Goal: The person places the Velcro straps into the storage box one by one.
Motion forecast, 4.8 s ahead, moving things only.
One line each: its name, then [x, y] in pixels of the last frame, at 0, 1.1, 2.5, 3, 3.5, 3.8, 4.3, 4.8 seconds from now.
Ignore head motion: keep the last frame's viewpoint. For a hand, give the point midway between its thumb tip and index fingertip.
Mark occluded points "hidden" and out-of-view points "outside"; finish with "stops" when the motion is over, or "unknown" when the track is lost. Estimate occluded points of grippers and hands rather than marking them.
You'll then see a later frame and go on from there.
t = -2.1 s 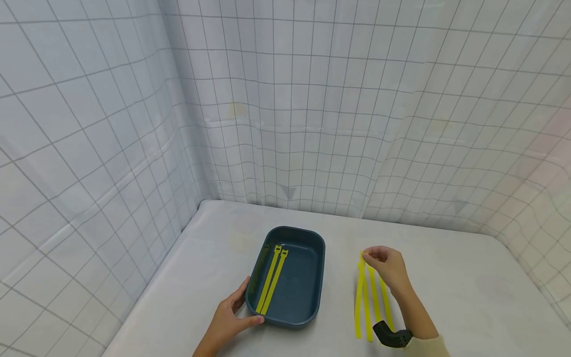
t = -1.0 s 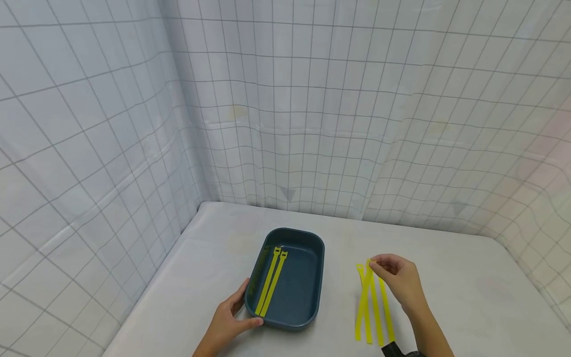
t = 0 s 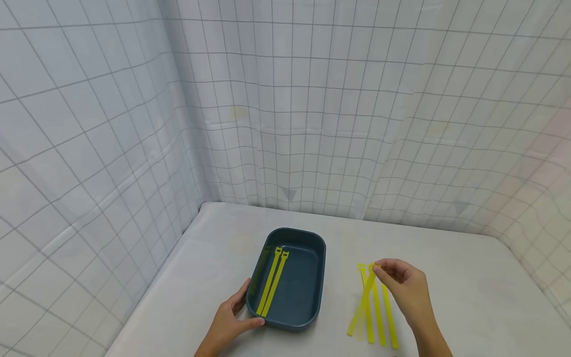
yellow Velcro strap: [362, 299] [333, 261] [285, 284] stops
right hand: [364, 267] [343, 235] [285, 255] [288, 252] [289, 248] [289, 246] [286, 247] [284, 249]

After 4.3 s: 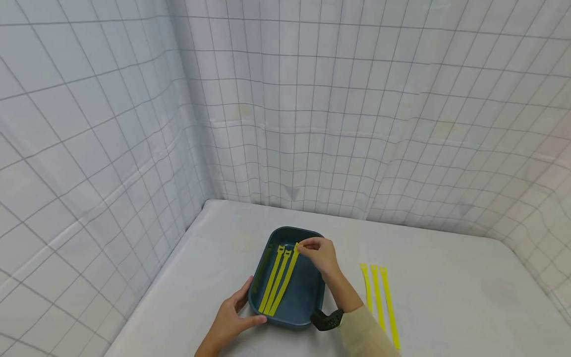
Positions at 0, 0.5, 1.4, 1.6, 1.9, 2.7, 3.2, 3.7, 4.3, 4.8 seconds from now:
right hand: [289, 246] [287, 248] [285, 251] [285, 251] [285, 252] [285, 253] [288, 251] [289, 246] [301, 241] [316, 239]

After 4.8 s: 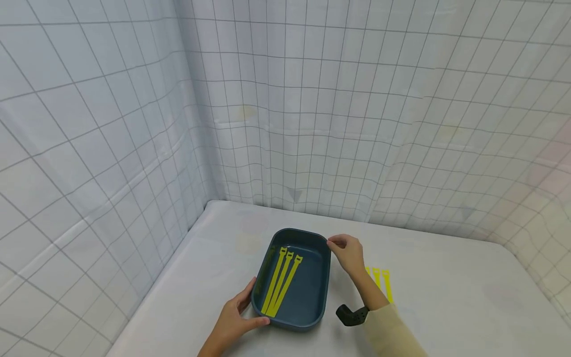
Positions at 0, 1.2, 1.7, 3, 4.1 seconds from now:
yellow Velcro strap: [368, 271] [368, 271] [368, 271] [373, 304] [374, 304]
right hand: [319, 241] [350, 255] [357, 260] [358, 267] [363, 265]

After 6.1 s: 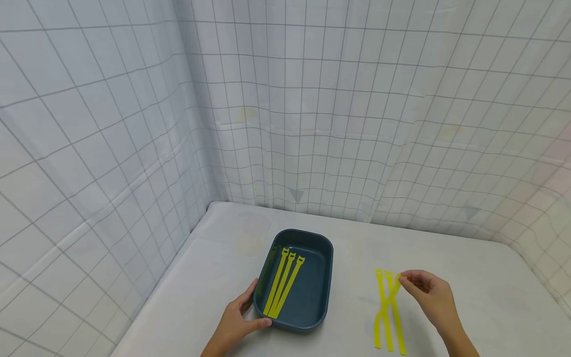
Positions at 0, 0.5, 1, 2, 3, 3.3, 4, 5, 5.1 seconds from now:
yellow Velcro strap: [384, 307] [386, 309] [388, 311] [393, 306] [340, 275] [328, 277] [306, 286] [299, 287] [299, 287]
right hand: [390, 275] [393, 276] [396, 277] [405, 275] [355, 246] [339, 248] [312, 255] [301, 255] [300, 255]

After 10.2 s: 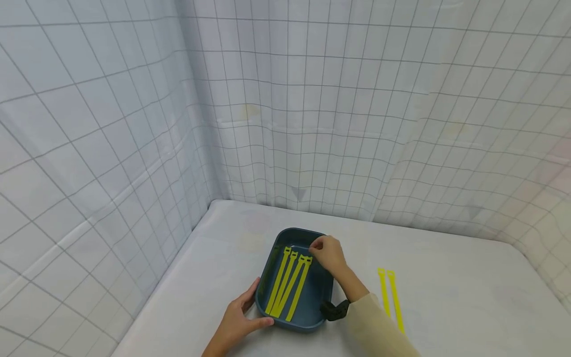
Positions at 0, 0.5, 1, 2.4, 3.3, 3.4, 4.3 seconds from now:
right hand: [302, 248] [314, 244] [330, 245] [370, 262] [374, 268] stops

